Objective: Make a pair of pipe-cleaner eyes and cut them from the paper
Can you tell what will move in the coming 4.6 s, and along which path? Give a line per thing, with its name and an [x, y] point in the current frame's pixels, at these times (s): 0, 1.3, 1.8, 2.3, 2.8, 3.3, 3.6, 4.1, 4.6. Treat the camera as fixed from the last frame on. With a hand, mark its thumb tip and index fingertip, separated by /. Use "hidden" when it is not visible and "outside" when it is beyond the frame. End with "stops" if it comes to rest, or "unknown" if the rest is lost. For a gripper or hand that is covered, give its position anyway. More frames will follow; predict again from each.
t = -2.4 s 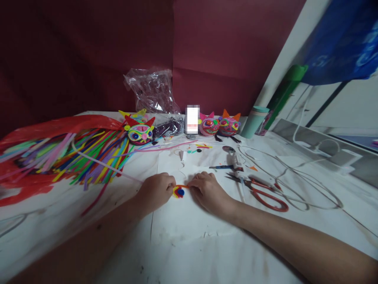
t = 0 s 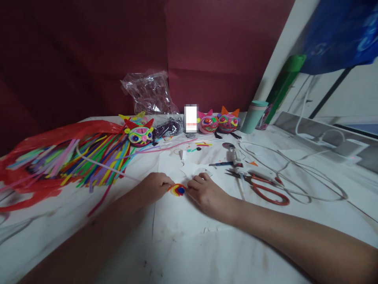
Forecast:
left hand: [168, 185]/[177, 187] [166, 187]/[176, 189] [168, 188]/[177, 190] [166, 188]/[175, 190] [166, 188]/[175, 193] [164, 191]/[169, 196] [164, 191]/[172, 193] stops

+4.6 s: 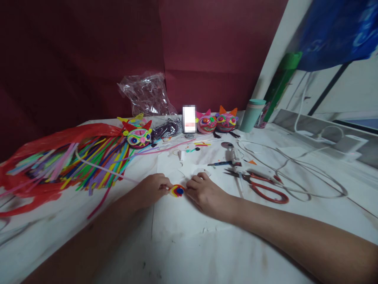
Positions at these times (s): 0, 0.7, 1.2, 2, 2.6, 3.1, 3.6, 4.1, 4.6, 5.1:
left hand: [166, 190]/[172, 192] [167, 189]/[178, 183] [167, 190]/[176, 187] [169, 189]/[180, 187] stops
right hand: [189, 194]/[190, 198] [188, 194]/[188, 197] [189, 194]/[189, 197] [192, 191]/[186, 193] [217, 149]/[209, 148] [215, 149]/[207, 149] [213, 179]/[211, 186] [215, 180]/[212, 187] [201, 187]/[190, 187] [193, 193]/[184, 194]

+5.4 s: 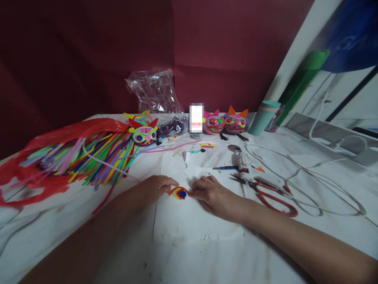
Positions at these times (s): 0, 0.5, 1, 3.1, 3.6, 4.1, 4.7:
short orange pipe-cleaner piece: hidden hidden hidden [246, 170] [246, 170] [225, 182] [180, 200]
small glue gun with glue stick: [242, 162] [242, 162] [242, 162] [255, 146] [242, 152] stops
left hand: [170, 188]/[179, 188] [161, 174]/[167, 174] [174, 190]/[183, 192] unknown
right hand: [197, 197]/[188, 198] [197, 199]/[188, 199] [208, 182]/[196, 177] [269, 155]/[270, 153] [254, 167]/[250, 168] [238, 187]/[235, 190] [184, 200]/[188, 205]

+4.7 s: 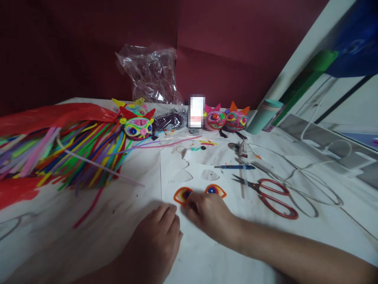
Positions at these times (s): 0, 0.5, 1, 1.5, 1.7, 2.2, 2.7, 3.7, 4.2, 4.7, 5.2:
short orange pipe-cleaner piece: [182, 204] [187, 205] [188, 205] [188, 202] [188, 202] [190, 200] [187, 201] [189, 202] stops
left hand: [178, 227]/[182, 225] [175, 227]/[183, 213] [177, 226]/[186, 213] [183, 223]/[191, 205] [184, 222]/[192, 205] [185, 222]/[192, 204] [180, 231]/[183, 219] [186, 238]/[189, 211] [187, 236]/[191, 207] [186, 232]/[191, 208] [184, 230]/[189, 212]
right hand: [188, 205]/[191, 210] [195, 207]/[193, 210] [195, 207]/[194, 211] [201, 196]/[203, 202] [207, 194]/[209, 203] [205, 203]/[198, 202] [204, 205]/[199, 204] [205, 206]/[201, 207] [204, 206]/[201, 208] [212, 203]/[205, 206] [219, 189]/[211, 192]

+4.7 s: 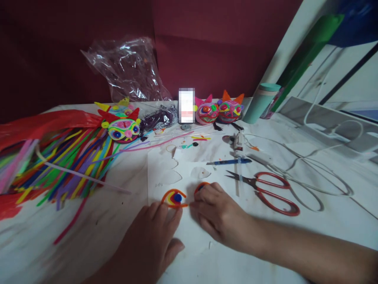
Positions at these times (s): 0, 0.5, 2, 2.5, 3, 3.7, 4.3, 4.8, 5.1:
short orange pipe-cleaner piece: [178, 206] [178, 208] [182, 230] [185, 207] [204, 152] stops
right hand: [198, 209]/[192, 212] [206, 192]/[198, 196] [187, 239]/[189, 231] [206, 205]/[204, 213] [223, 152]/[216, 149] [186, 218]/[175, 207] [174, 218]/[162, 205] [171, 205]/[176, 210] [178, 207]/[180, 214]

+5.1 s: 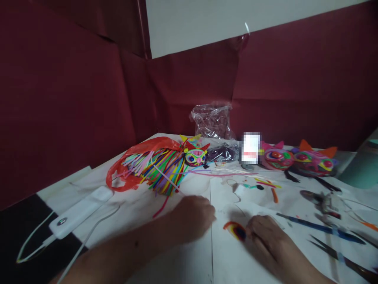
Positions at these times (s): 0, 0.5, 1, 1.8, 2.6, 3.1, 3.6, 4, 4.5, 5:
long orange pipe cleaner: hidden hidden hidden [148, 138] [221, 210] [267, 220] [377, 198] [294, 254] [301, 255] [288, 266]
pale lilac pipe cleaner: [168, 180] [168, 180] [168, 180] [125, 174] [178, 167] stops
left hand: [213, 221]/[207, 225] [165, 168]/[165, 169] [171, 163]/[168, 160] [147, 142]/[150, 141] [225, 204]/[223, 204] [181, 178]/[178, 175] [208, 186]/[208, 184] [245, 244]/[247, 246] [235, 227]/[241, 230] [243, 256]/[229, 257]
right hand: [249, 233]/[249, 242] [244, 236]/[239, 240] [245, 234]/[238, 237] [244, 235]/[240, 241] [259, 220]/[245, 215] [262, 210]/[257, 225] [343, 198]/[339, 226] [285, 252]/[292, 269] [290, 253]/[294, 272] [278, 261]/[277, 277]

